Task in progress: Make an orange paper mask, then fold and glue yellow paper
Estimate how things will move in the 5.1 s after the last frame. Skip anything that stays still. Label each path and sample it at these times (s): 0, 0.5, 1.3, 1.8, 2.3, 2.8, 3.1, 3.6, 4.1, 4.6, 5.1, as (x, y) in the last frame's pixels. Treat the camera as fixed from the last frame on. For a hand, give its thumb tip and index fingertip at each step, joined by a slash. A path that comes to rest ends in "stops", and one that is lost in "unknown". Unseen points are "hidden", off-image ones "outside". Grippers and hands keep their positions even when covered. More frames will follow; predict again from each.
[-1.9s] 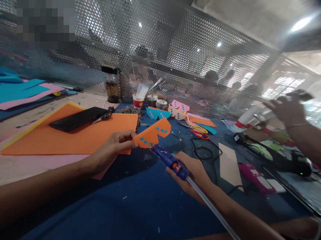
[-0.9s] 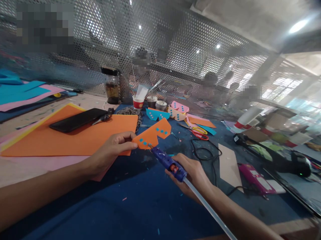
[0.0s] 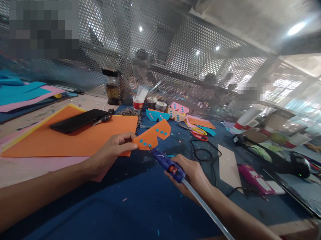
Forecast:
orange paper mask with blue dots: (153, 133) (152, 133) (152, 133) (145, 124) (147, 135) (148, 145) (148, 148) (150, 151) (149, 157) (158, 143) (153, 148)
blue hot glue gun: (168, 165) (169, 163) (169, 165) (184, 156) (176, 164) (172, 175) stops
left hand: (140, 144)/(139, 147) (141, 144)/(138, 147) (140, 144)/(138, 146) (131, 136)/(129, 137) (128, 142)/(127, 144) (125, 148)/(124, 150) (125, 154)/(124, 154) (130, 154)/(133, 154) (135, 165)/(136, 161) (132, 140)/(131, 138) (146, 161)/(146, 154)
right hand: (172, 175)/(169, 167) (172, 173)/(170, 166) (172, 175)/(170, 167) (183, 160)/(178, 149) (179, 158)/(176, 148) (182, 150)/(178, 143) (171, 136)/(162, 136) (166, 141)/(165, 144) (166, 145)/(165, 148) (178, 137)/(175, 140) (173, 141)/(171, 145)

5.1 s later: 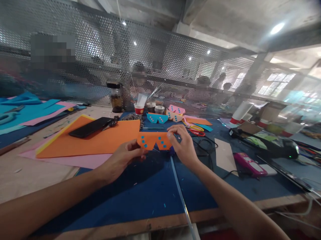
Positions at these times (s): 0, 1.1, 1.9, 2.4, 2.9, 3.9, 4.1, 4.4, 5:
left hand: (150, 151)/(150, 147) (148, 150)/(146, 152) (148, 150)/(147, 151) (146, 151)/(147, 151) (146, 147)/(144, 152) (143, 145)/(145, 148) (143, 146)/(144, 149) (146, 147)/(146, 149) (145, 148)/(145, 148)

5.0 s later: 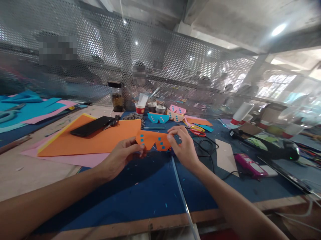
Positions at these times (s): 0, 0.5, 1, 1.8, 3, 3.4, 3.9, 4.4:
left hand: (147, 147)/(147, 148) (146, 148)/(147, 147) (144, 147)/(145, 148) (145, 147)/(147, 145) (146, 147)/(147, 147) (146, 148)/(147, 147) (143, 142)/(147, 144) (146, 147)/(147, 147)

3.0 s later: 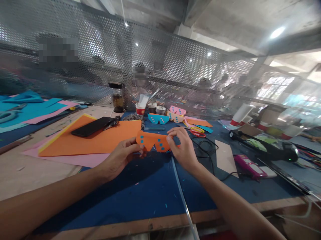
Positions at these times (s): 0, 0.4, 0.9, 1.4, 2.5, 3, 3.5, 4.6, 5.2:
orange paper mask with blue dots: (153, 141) (152, 142) (153, 141) (153, 141) (158, 135) (160, 134) (160, 134) (155, 139) (152, 141)
left hand: (147, 148)/(148, 147) (147, 148)/(147, 148) (143, 142)/(147, 145) (147, 148)/(147, 147) (144, 141)/(141, 145) (143, 139)/(141, 146) (147, 145)/(145, 150) (147, 148)/(148, 149) (146, 148)/(143, 150)
right hand: (170, 137)/(169, 140) (168, 138)/(168, 141) (169, 137)/(169, 140) (170, 137)/(169, 140) (175, 132)/(174, 136) (176, 132)/(175, 135) (176, 132)/(174, 136) (171, 136)/(169, 138) (169, 138)/(167, 140)

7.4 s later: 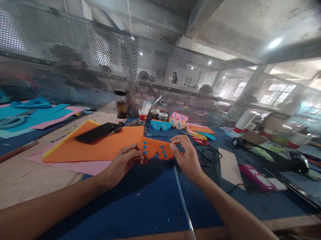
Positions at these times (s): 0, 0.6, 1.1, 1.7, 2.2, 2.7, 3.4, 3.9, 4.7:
orange paper mask with blue dots: (157, 147) (157, 147) (157, 147) (157, 145) (160, 140) (161, 139) (172, 128) (165, 121) (164, 122)
left hand: (145, 153)/(145, 155) (148, 154)/(146, 154) (147, 154)/(147, 154) (147, 153)/(145, 153) (147, 152)/(145, 154) (148, 152)/(146, 156) (150, 158)/(149, 161) stops
right hand: (173, 144)/(171, 146) (173, 143)/(172, 146) (173, 143)/(172, 146) (172, 143)/(170, 145) (175, 140)/(173, 142) (176, 139)/(174, 141) (186, 129)/(184, 131) (174, 117)/(174, 120) (171, 117)/(172, 115)

